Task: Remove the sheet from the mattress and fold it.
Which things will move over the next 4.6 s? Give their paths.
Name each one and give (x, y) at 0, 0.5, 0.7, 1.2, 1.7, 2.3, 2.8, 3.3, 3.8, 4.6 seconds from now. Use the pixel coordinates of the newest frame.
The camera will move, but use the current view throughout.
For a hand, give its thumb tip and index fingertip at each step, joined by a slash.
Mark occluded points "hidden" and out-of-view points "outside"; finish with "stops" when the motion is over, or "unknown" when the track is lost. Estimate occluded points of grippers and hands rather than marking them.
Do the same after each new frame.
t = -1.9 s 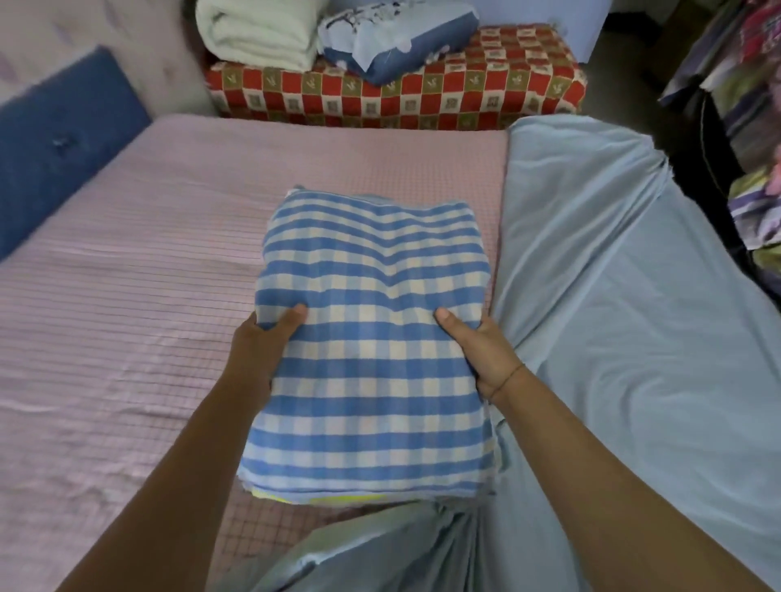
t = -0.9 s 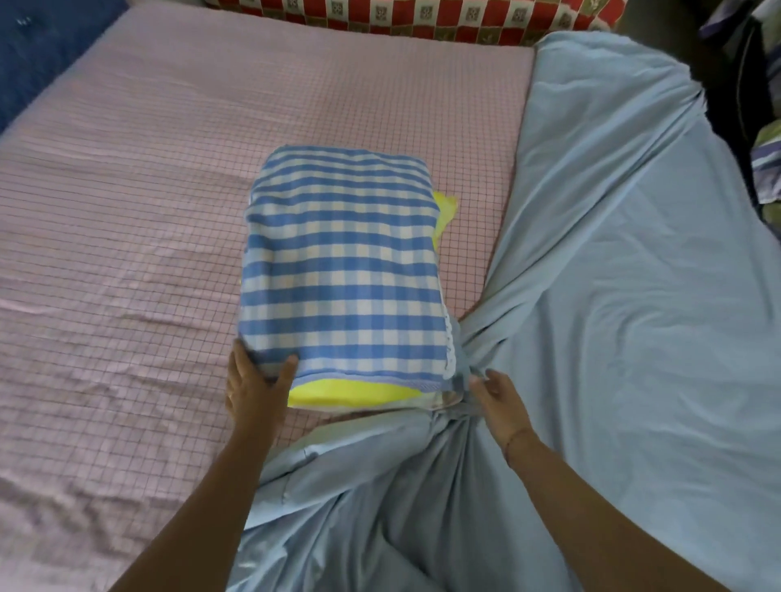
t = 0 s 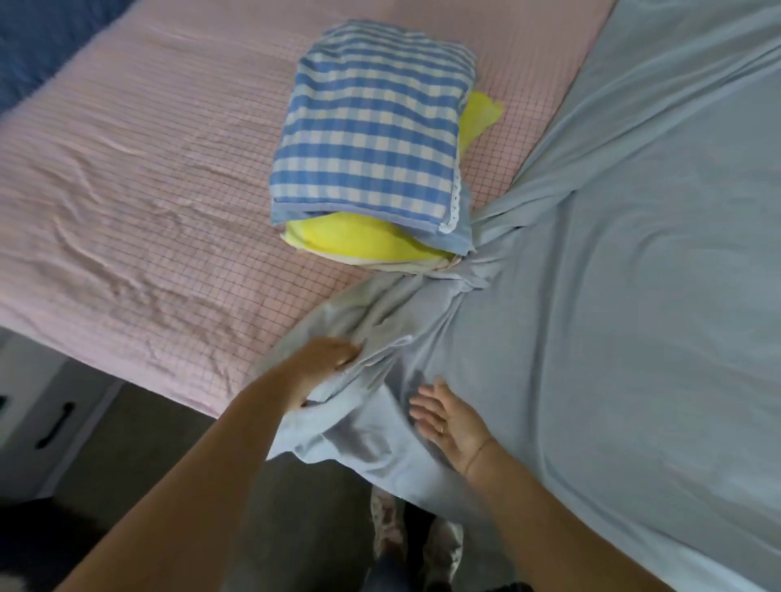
light blue bed sheet: (574, 293) (645, 318) (627, 334) (605, 347) (597, 333) (606, 340) (649, 338) (659, 336) (708, 326) (674, 284)
left hand: (363, 342)/(361, 357) (467, 427)/(468, 438) (443, 360)/(432, 358) (381, 356)/(345, 332) (505, 395)/(491, 366) (648, 459)/(632, 444) (763, 525)/(761, 507) outside outside outside
right hand: (429, 381)/(412, 396) (541, 437)/(557, 470) (590, 465)/(586, 471) (720, 505)/(707, 529) (576, 490)/(616, 502) (659, 543)/(671, 571) outside outside outside outside

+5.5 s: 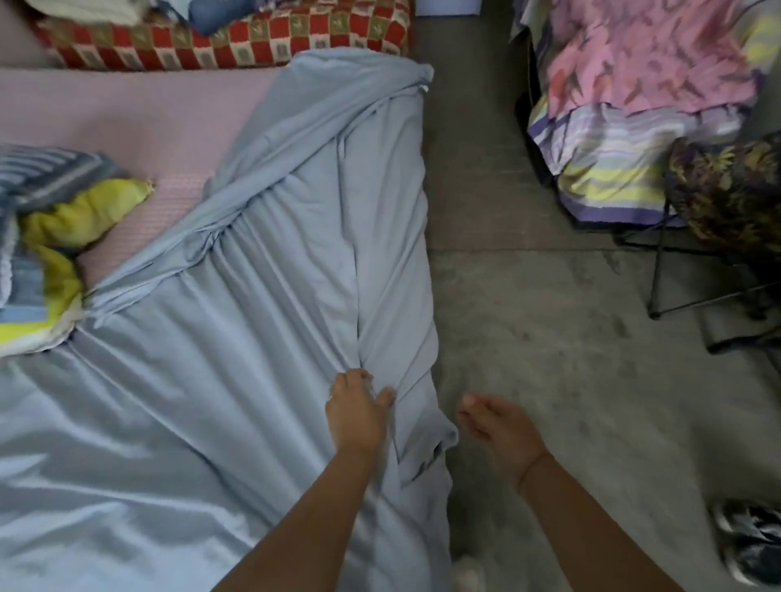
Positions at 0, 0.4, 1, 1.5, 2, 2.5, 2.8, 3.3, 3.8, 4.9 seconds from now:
light blue bed sheet: (262, 342) (263, 306) (272, 275) (272, 275) (294, 267) (292, 261) (290, 261) (304, 257) (318, 257) (307, 242)
left hand: (388, 382)/(367, 374) (375, 319)/(355, 304) (360, 253)/(339, 248) (354, 214)/(334, 214) (347, 199)/(358, 198) (335, 199)/(335, 195) (325, 198)/(331, 196) (356, 238)/(360, 234) (428, 265)/(427, 262) (426, 156)/(433, 168)
right hand: (463, 402)/(459, 403) (450, 278)/(444, 281) (410, 164)/(406, 174) (363, 133)/(361, 141) (347, 147)/(346, 158) (339, 155)/(337, 169) (333, 147)/(332, 153) (407, 146)/(404, 146) (448, 157)/(445, 159) (418, 107)/(421, 108)

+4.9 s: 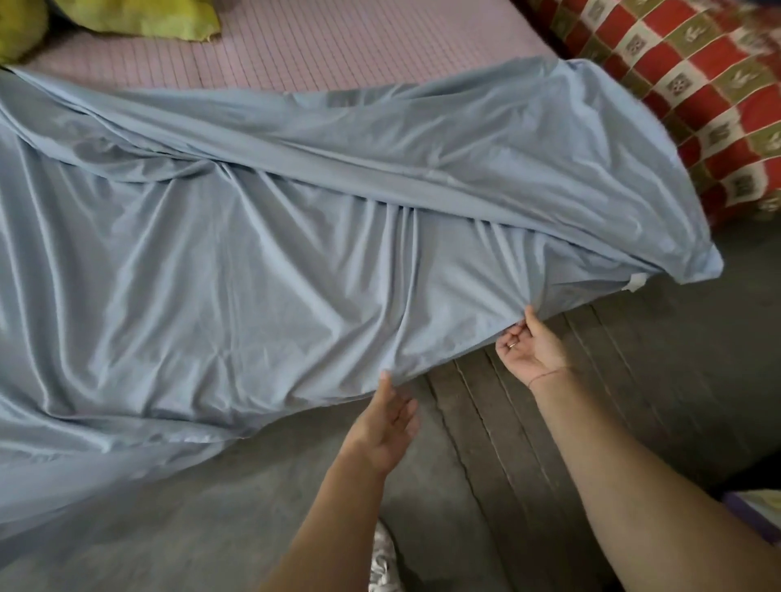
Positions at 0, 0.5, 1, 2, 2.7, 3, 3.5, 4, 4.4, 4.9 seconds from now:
light blue bed sheet: (293, 244) (310, 255) (289, 249) (289, 249) (212, 254) (212, 263) (186, 275) (199, 288) stops
left hand: (391, 370)/(407, 386) (464, 377)/(461, 382) (327, 376)/(337, 387) outside outside outside outside outside outside outside
right hand: (521, 304)/(520, 311) (559, 376)/(561, 374) (429, 361)/(411, 377) outside outside outside outside outside outside outside

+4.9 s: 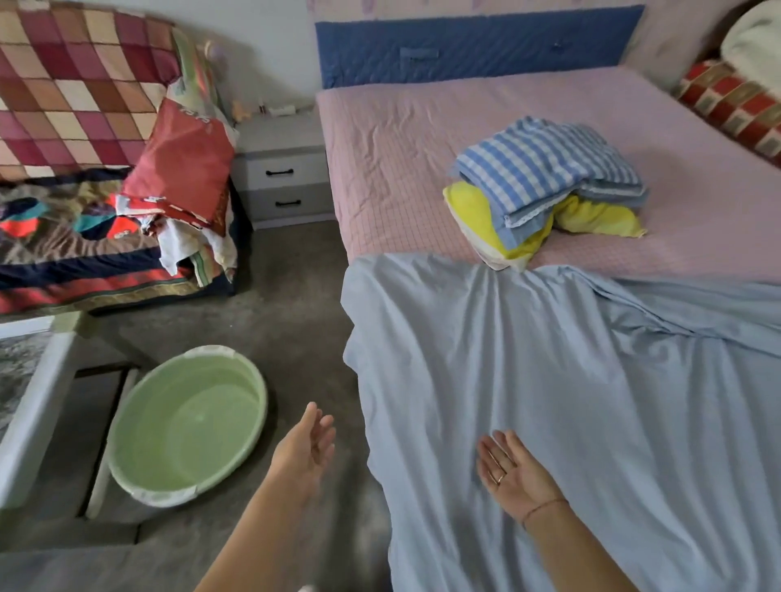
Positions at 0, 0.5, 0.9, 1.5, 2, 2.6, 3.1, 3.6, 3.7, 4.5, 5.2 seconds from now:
light blue bed sheet: (586, 415) (586, 415) (490, 319) (469, 290) (502, 327) (549, 468) (569, 478) (579, 490) (576, 483) (695, 532) outside
left hand: (319, 404)/(326, 414) (317, 288)/(319, 296) (353, 252)/(351, 254) (377, 279)/(376, 281) (381, 322)/(386, 330) (411, 430)/(409, 425) (440, 403)/(438, 384) (445, 420)/(437, 393) (465, 433)/(461, 398) outside outside
right hand: (502, 430)/(490, 432) (416, 336)/(407, 341) (409, 277)/(400, 282) (398, 268)/(390, 276) (452, 346)/(442, 357) outside (546, 586)/outside outside outside outside outside

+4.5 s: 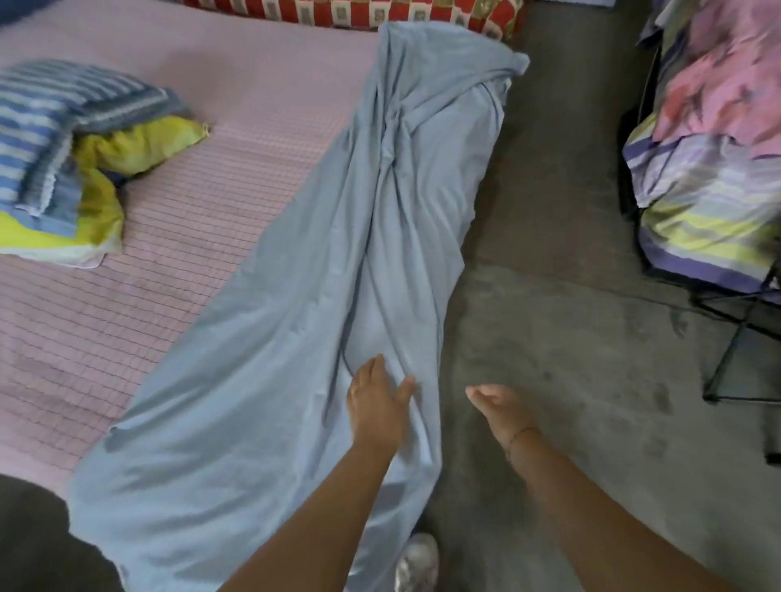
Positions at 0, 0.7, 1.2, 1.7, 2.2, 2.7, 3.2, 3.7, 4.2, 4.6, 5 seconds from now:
light blue bed sheet: (342, 311) (375, 187) (391, 146) (396, 148) (414, 140) (429, 179) (442, 135) (435, 127) (441, 107) (453, 105) (453, 103)
left hand: (406, 372)/(375, 352) (397, 216)/(372, 217) (386, 172)/(374, 176) (368, 134)/(380, 144) (419, 146)/(427, 151) (491, 201)/(516, 207) (488, 129)/(503, 133) (488, 105)/(497, 109) (504, 106)/(501, 120) (517, 97)/(513, 99) (521, 99)/(525, 101)
right hand: (466, 387)/(467, 394) (432, 185)/(435, 196) (417, 121)/(420, 126) (395, 119)/(393, 140) (476, 110)/(477, 111) (533, 135)/(533, 136) (512, 79)/(503, 98) (482, 80)/(477, 86) (529, 75)/(526, 79) (504, 57)/(504, 65) (517, 61)/(520, 60)

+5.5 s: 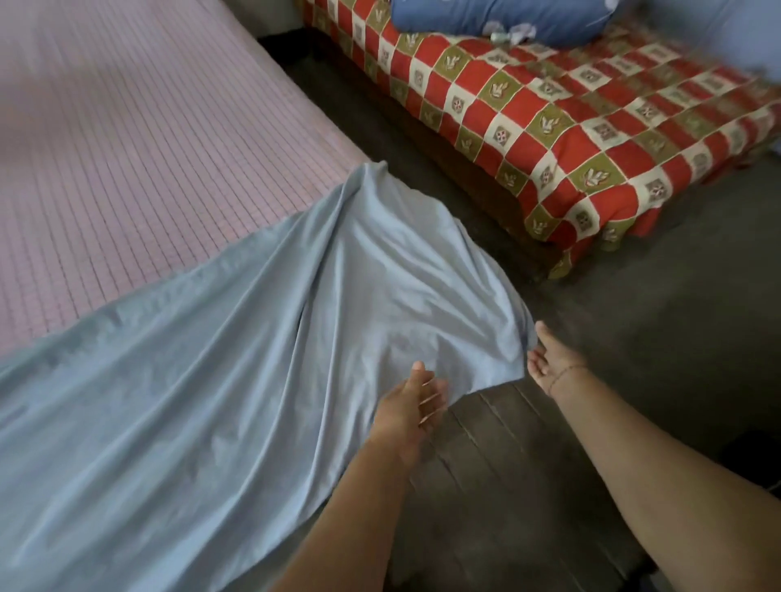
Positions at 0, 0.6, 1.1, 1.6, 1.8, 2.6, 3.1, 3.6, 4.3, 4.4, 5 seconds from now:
light blue bed sheet: (256, 385) (307, 315) (307, 315) (286, 329) (302, 334) (356, 306) (373, 261) (369, 256) (347, 301) (344, 303) (273, 330)
left hand: (422, 365)/(438, 376) (403, 227)/(417, 238) (374, 210)/(388, 209) (392, 244)/(398, 238) (435, 246)/(437, 238) (484, 211)/(479, 210) (487, 152)/(474, 154) (510, 146)/(457, 154) (512, 323)/(490, 327) (513, 337)/(500, 328) (472, 387)/(482, 396)
right hand: (530, 323)/(527, 339) (472, 172)/(461, 180) (406, 123)/(399, 127) (378, 118)/(358, 138) (374, 147)/(350, 150) (476, 175)/(452, 195) (496, 75)/(472, 125) (494, 65)/(461, 120) (452, 95)/(439, 115) (440, 95)/(440, 117) (334, 81)/(362, 64)

